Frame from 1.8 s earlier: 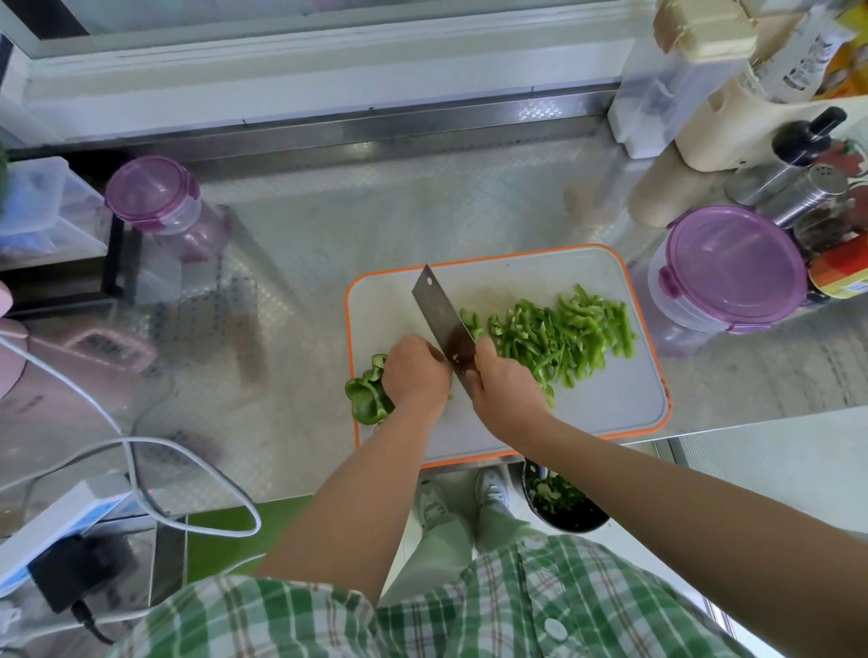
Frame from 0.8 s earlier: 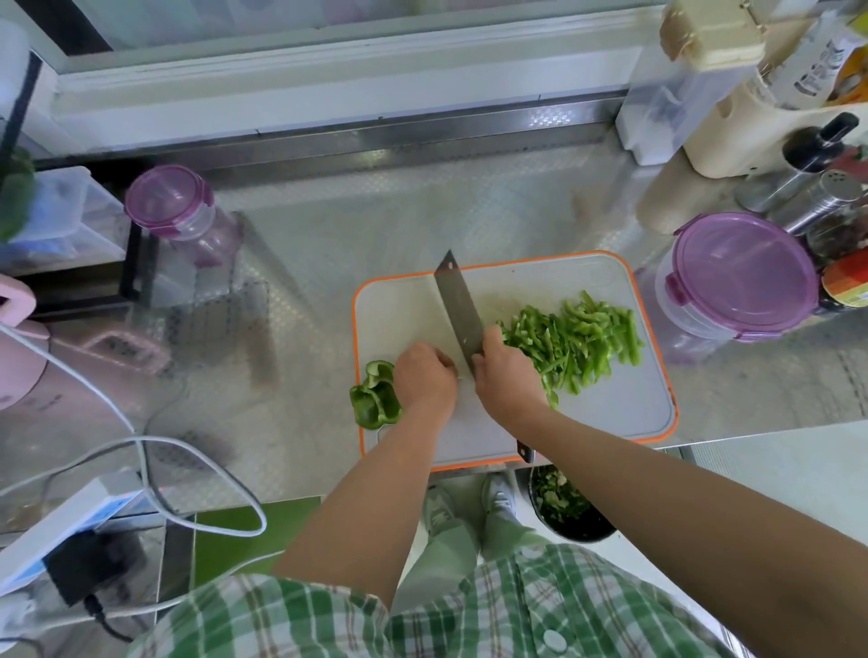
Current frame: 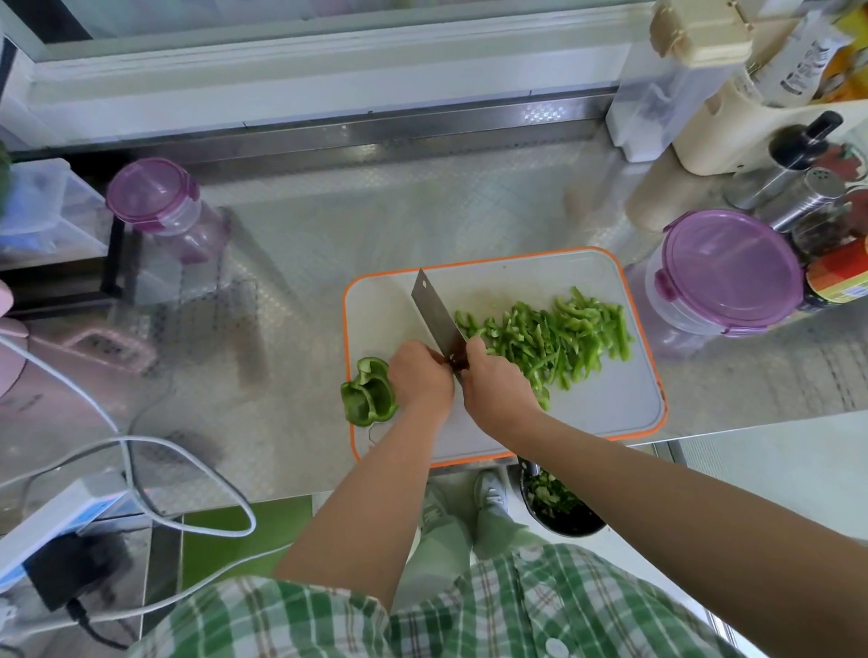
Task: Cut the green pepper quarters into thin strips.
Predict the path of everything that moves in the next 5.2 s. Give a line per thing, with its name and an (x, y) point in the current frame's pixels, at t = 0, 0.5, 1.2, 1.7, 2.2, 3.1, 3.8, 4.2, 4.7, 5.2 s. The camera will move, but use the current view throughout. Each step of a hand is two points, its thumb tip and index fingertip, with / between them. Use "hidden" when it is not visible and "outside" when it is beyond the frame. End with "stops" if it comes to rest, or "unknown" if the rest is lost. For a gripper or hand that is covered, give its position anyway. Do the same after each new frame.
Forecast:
kitchen knife with black handle: (442, 326) (458, 309) (469, 331) (453, 344) (439, 348) (413, 340) (413, 341) (403, 341) (424, 336) (411, 340)
green pepper quarter: (366, 397) (366, 397) (382, 387) (420, 377) stops
left hand: (439, 361)/(442, 366) (428, 330)/(424, 348) (374, 380)/(353, 382) (428, 389)/(402, 372) (432, 367)/(426, 370) (430, 375)/(424, 380) (437, 370)/(412, 375) (430, 378)/(403, 379) (428, 376)/(411, 377) (433, 378)/(420, 380)
right hand: (471, 372)/(474, 366) (475, 347)/(484, 346) (485, 365)/(492, 362) (478, 379)/(485, 373) (470, 381)/(472, 370) (473, 380)/(458, 363) (461, 377)/(454, 366) (463, 382)/(445, 368) (458, 368)/(463, 365) (466, 379)/(453, 365)

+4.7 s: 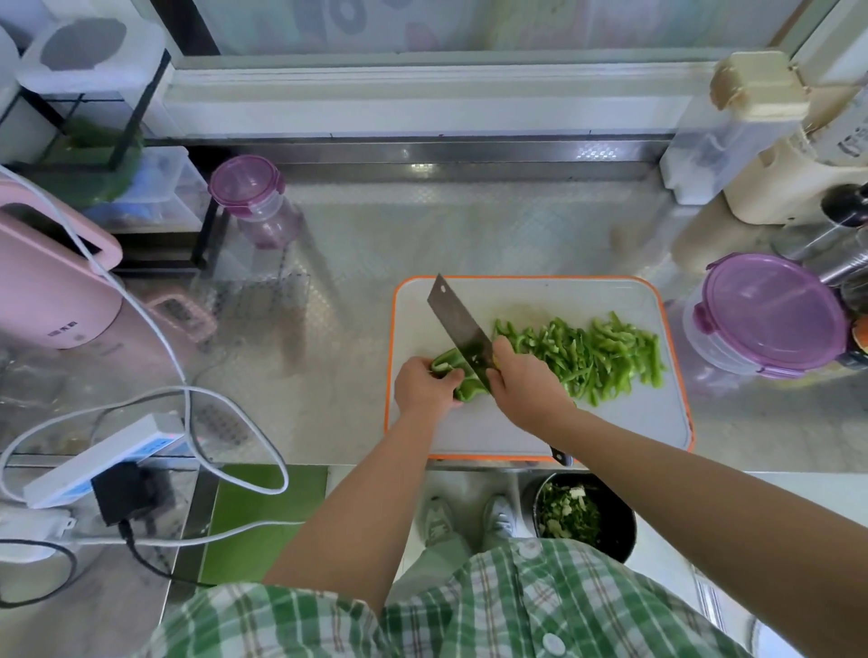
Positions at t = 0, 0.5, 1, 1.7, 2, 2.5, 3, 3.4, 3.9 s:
right hand: (493, 368)/(498, 365) (498, 381)/(488, 366) (489, 365)/(494, 360) (497, 384)/(494, 375) (489, 376)/(493, 368) (493, 372)/(497, 363) (495, 382)/(484, 366) (490, 363)/(497, 360) (495, 387)/(494, 377)

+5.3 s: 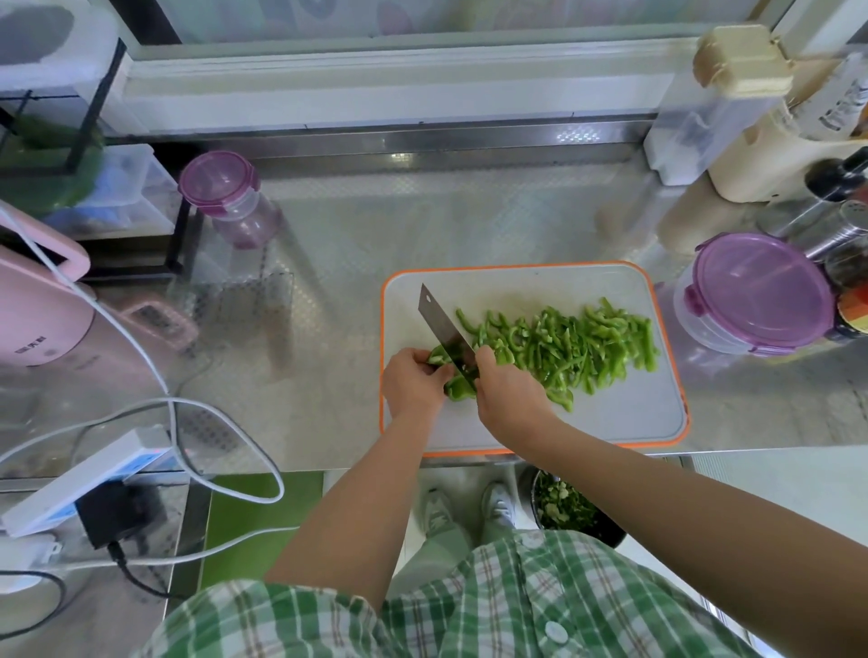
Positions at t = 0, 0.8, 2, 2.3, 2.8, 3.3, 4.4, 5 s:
kitchen knife with black handle: (450, 338) (453, 323) (446, 332) (444, 330) (428, 331) (437, 326) (432, 331) (464, 311)
green pepper quarter: (450, 372) (445, 369) (443, 368) (442, 367) (436, 368) (437, 370) (415, 365) (406, 349)
left hand: (453, 366)/(436, 360) (452, 368)/(433, 360) (448, 364)/(428, 360) (447, 363)/(428, 360) (442, 360)/(427, 358) (441, 366)/(421, 361) (429, 368)/(417, 370) (408, 352)/(383, 329)
right hand: (489, 381)/(486, 365) (476, 363)/(483, 357) (470, 369)/(476, 362) (470, 371)/(477, 368) (473, 376)/(466, 367) (464, 361)/(467, 351) (450, 371)/(455, 367) (475, 341)/(482, 341)

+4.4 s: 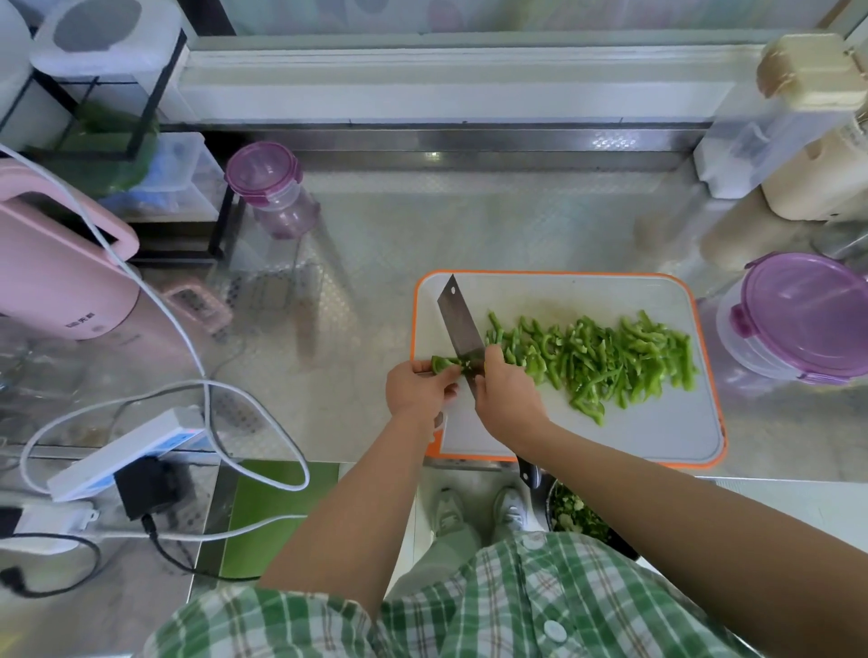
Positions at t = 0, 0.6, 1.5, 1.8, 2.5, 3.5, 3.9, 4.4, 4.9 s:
kitchen knife with black handle: (465, 334) (500, 316) (483, 340) (479, 338) (477, 329) (469, 328) (478, 321) (475, 325) (467, 334)
green pepper quarter: (446, 366) (438, 349) (429, 342) stops
left hand: (459, 370)/(447, 371) (440, 353)/(416, 328) (463, 364)/(462, 365) (468, 369)/(468, 379) (465, 362)/(466, 367) (468, 367)/(471, 371) (466, 366)/(464, 365) (474, 366)/(470, 382) (467, 368)/(469, 369)
right hand: (481, 375)/(486, 371) (508, 346)/(516, 347) (500, 379)/(510, 377) (501, 380)/(506, 376) (495, 372)/(502, 365) (496, 374)/(500, 368) (491, 364)/(499, 358) (496, 368)/(502, 362) (499, 379)/(499, 371)

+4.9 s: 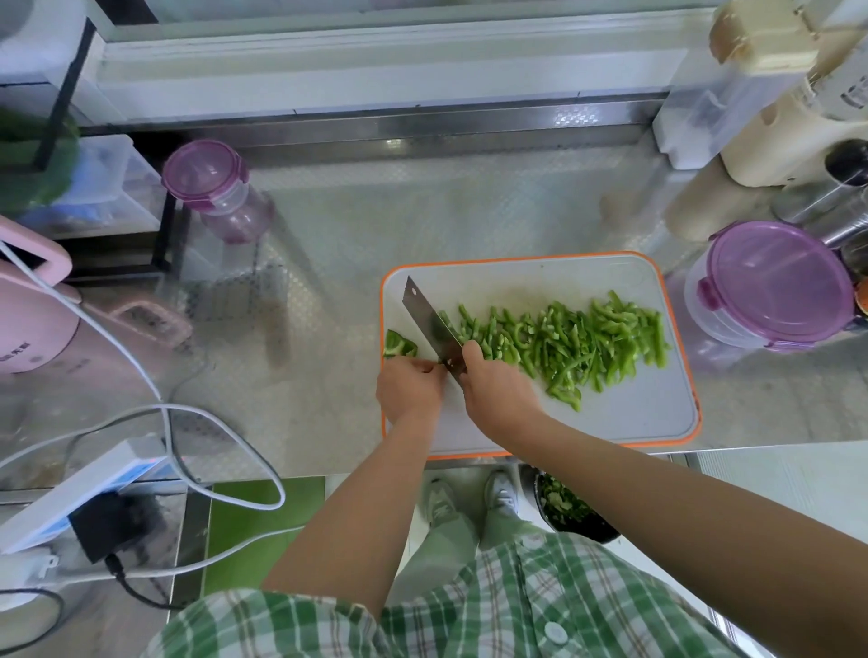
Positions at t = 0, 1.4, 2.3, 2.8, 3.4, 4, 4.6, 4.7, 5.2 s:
kitchen knife with black handle: (437, 331) (452, 324) (430, 322) (433, 316) (449, 312) (423, 321) (440, 326) (436, 324) (450, 316)
green pepper quarter: (397, 345) (423, 346) (436, 351) (437, 359) (437, 360) (437, 361) stops
left hand: (440, 365)/(442, 366) (421, 353)/(410, 347) (440, 348)/(434, 356) (436, 355)/(429, 354) (439, 361)/(426, 350) (437, 362)/(429, 356) (440, 368)/(433, 361) stops
right hand: (473, 374)/(472, 366) (472, 359)/(482, 358) (482, 369)/(467, 354) (461, 353)/(467, 347) (468, 350)/(473, 343) (467, 369)/(461, 358) (461, 366)/(470, 363) (460, 366)/(468, 363) (467, 357)/(474, 353)

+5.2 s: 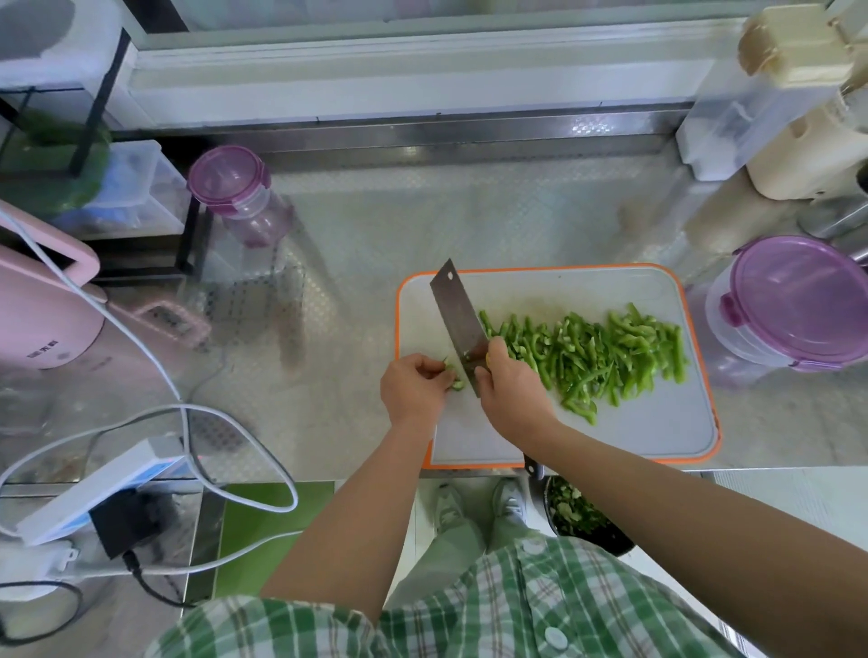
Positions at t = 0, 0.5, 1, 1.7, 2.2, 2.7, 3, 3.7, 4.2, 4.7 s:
kitchen knife with black handle: (465, 326) (456, 338) (445, 329) (538, 295) (521, 323) (524, 351) (528, 344) (626, 306) (654, 315) (676, 305)
left hand: (459, 375)/(450, 372) (453, 375)/(454, 372) (454, 373)/(454, 373) (504, 300)/(502, 331) (505, 321)/(514, 335) (496, 335)/(515, 354) (490, 326)/(510, 349) (615, 333)/(609, 303) (643, 346)/(601, 304) (581, 341)/(578, 347)
right hand: (481, 367)/(488, 363) (478, 381)/(487, 376) (478, 379)/(476, 368) (553, 344)/(559, 330) (550, 358)/(530, 309) (553, 352)/(548, 308) (564, 339)/(565, 297) (635, 356)/(666, 365) (655, 364)/(690, 373) (692, 342)/(706, 365)

